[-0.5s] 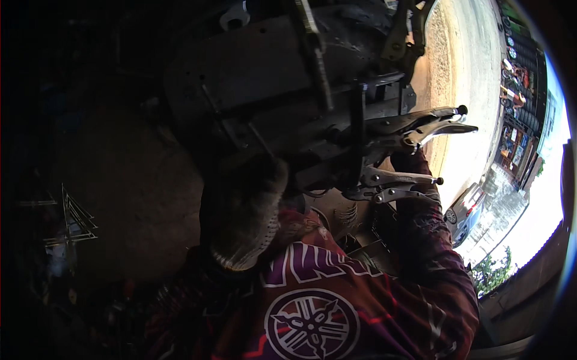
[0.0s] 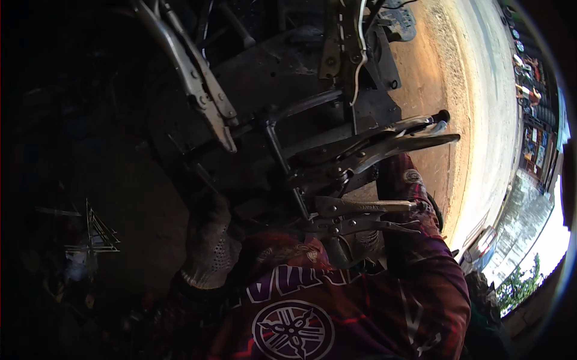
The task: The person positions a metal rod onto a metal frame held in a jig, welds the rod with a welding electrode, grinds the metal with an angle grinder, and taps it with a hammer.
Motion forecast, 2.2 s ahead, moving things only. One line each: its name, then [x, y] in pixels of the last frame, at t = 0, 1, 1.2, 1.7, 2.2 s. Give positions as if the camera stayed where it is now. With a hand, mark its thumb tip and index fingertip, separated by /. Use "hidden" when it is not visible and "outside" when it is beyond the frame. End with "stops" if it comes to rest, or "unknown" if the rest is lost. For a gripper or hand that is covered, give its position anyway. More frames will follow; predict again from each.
short thin metal rod: [208, 181] [253, 159] [255, 159] [258, 158] [261, 157]
left hand: [218, 197]/[226, 188] [262, 182]/[271, 174] [275, 186]/[282, 174] [278, 200]/[281, 183] [263, 176]/[276, 169]
right hand: [403, 105]/[403, 104] [311, 232]/[297, 160] [255, 203]/[224, 143] [244, 183]/[232, 132] [250, 168]/[224, 150]

